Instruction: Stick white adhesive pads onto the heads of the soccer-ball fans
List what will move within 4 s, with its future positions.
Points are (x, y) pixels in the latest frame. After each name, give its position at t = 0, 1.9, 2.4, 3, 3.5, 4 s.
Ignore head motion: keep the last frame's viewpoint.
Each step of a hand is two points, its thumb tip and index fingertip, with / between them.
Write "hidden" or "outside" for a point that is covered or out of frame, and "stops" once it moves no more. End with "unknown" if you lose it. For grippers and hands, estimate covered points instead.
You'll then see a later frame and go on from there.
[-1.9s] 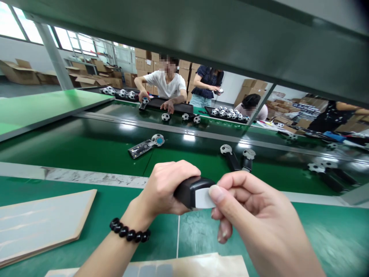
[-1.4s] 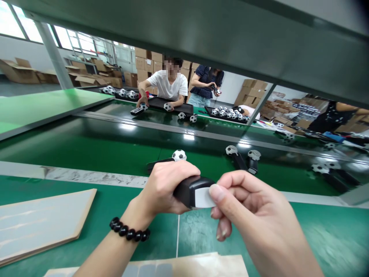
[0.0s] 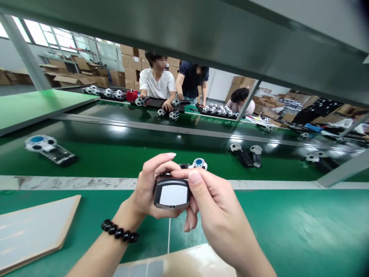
soccer-ball fan with black handle: (171, 191) (241, 155) stops
soccer-ball fan with black handle: (194, 165) (167, 162) (171, 179) (187, 189) (188, 191) (189, 191)
white adhesive pad: (173, 195) (237, 165) stops
white adhesive pad: hidden hidden hidden (210, 213) (198, 195) (197, 195)
partly used backing sheet of adhesive pads: (173, 264) outside outside (168, 275) stops
left hand: (187, 207)/(176, 155) (181, 141)/(162, 134) (184, 149)/(175, 141) (215, 207)/(200, 182) (215, 203)/(203, 182) (214, 203)/(203, 183)
right hand: (188, 169)/(164, 182) outside unknown

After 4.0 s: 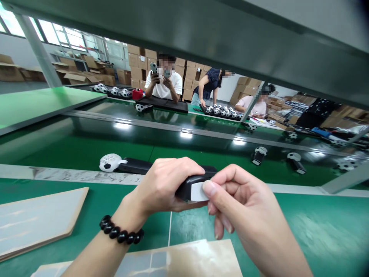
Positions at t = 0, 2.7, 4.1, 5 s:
soccer-ball fan with black handle: (191, 187) (264, 161) stops
soccer-ball fan with black handle: (210, 171) (171, 160) (197, 185) (193, 189)
white adhesive pad: (199, 192) (200, 171) (200, 171) hidden
white adhesive pad: hidden hidden (236, 205) (205, 195)
partly used backing sheet of adhesive pads: (172, 260) outside (185, 261) (185, 261)
left hand: (215, 199)/(205, 180) (189, 153)/(177, 147) (200, 193)/(203, 180) (203, 191)/(202, 180)
right hand: (200, 180)/(211, 196) outside (251, 199)/(251, 216) (209, 185)/(216, 197)

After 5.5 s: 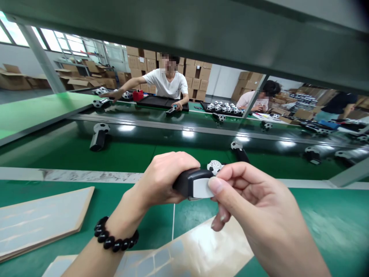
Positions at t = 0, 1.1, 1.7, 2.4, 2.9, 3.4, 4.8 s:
soccer-ball fan with black handle: (191, 183) (187, 182) (199, 157) stops
soccer-ball fan with black handle: (216, 167) (216, 167) (257, 168) (171, 159) (162, 148) (176, 175) (178, 182)
white adhesive pad: (202, 188) (188, 186) hidden hidden hidden hidden hidden
left hand: (202, 184)/(199, 176) (199, 204)/(192, 148) (187, 168)/(188, 152) (179, 138)/(178, 144) (181, 152)/(170, 145) (191, 183)/(183, 163) (187, 183)/(187, 168)
right hand: (207, 175)/(215, 191) (190, 176)/(172, 175) (219, 162)/(221, 156) (197, 230)/(199, 218) unknown

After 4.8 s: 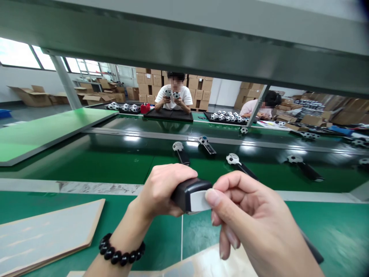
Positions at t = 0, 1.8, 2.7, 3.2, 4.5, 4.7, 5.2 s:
soccer-ball fan with black handle: (189, 195) (220, 151) stops
soccer-ball fan with black handle: (180, 152) (220, 146) (198, 155) (173, 165) (187, 191) stops
left hand: (198, 197)/(197, 181) (179, 163)/(178, 154) unknown
right hand: (200, 188)/(212, 204) (208, 145)/(210, 145) (229, 229)/(229, 215) unknown

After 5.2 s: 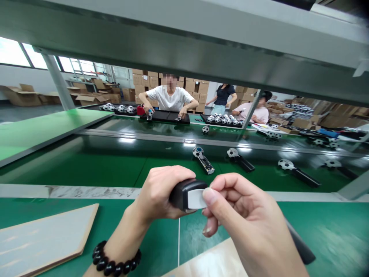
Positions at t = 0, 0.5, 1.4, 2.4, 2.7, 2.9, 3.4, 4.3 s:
soccer-ball fan with black handle: (184, 195) (184, 195) (185, 196) (185, 197) (184, 196) (187, 198) (180, 201) (188, 162)
white adhesive pad: (197, 199) (197, 200) (198, 201) (197, 203) (195, 201) (202, 204) (184, 207) (187, 171)
left hand: (207, 206)/(195, 183) (204, 202)/(196, 185) (199, 197)/(196, 185) (201, 199)/(196, 185) (202, 200)/(195, 185) (202, 201)/(195, 185) (199, 218)/(187, 165) (181, 179)/(180, 160)
right hand: (199, 185)/(209, 199) (199, 187)/(211, 202) (200, 188)/(210, 202) (200, 190)/(210, 201) (195, 192)/(206, 204) (225, 178)/(214, 180) (184, 190)/(168, 190) (185, 178)/(188, 165)

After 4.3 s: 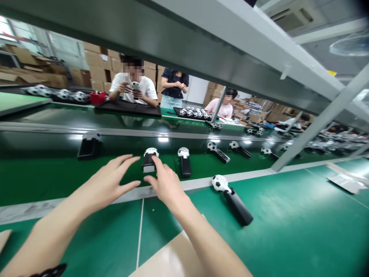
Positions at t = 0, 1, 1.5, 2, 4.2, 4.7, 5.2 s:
soccer-ball fan with black handle: (150, 160) (157, 168) stops
soccer-ball fan with black handle: (184, 162) (123, 158) (121, 169) (151, 189) (127, 209) (128, 212) (125, 203)
white adhesive pad: (149, 169) (159, 180) (159, 180) hidden hidden hidden hidden
white adhesive pad: hidden hidden hidden hidden (120, 217) (119, 220) (114, 211)
partly used backing sheet of adhesive pads: (170, 260) outside outside outside stops
left hand: (140, 180)/(140, 159) (98, 144)/(137, 151) (111, 148)/(128, 153) (165, 204)/(147, 182) unknown
right hand: (146, 178)/(151, 163) outside unknown

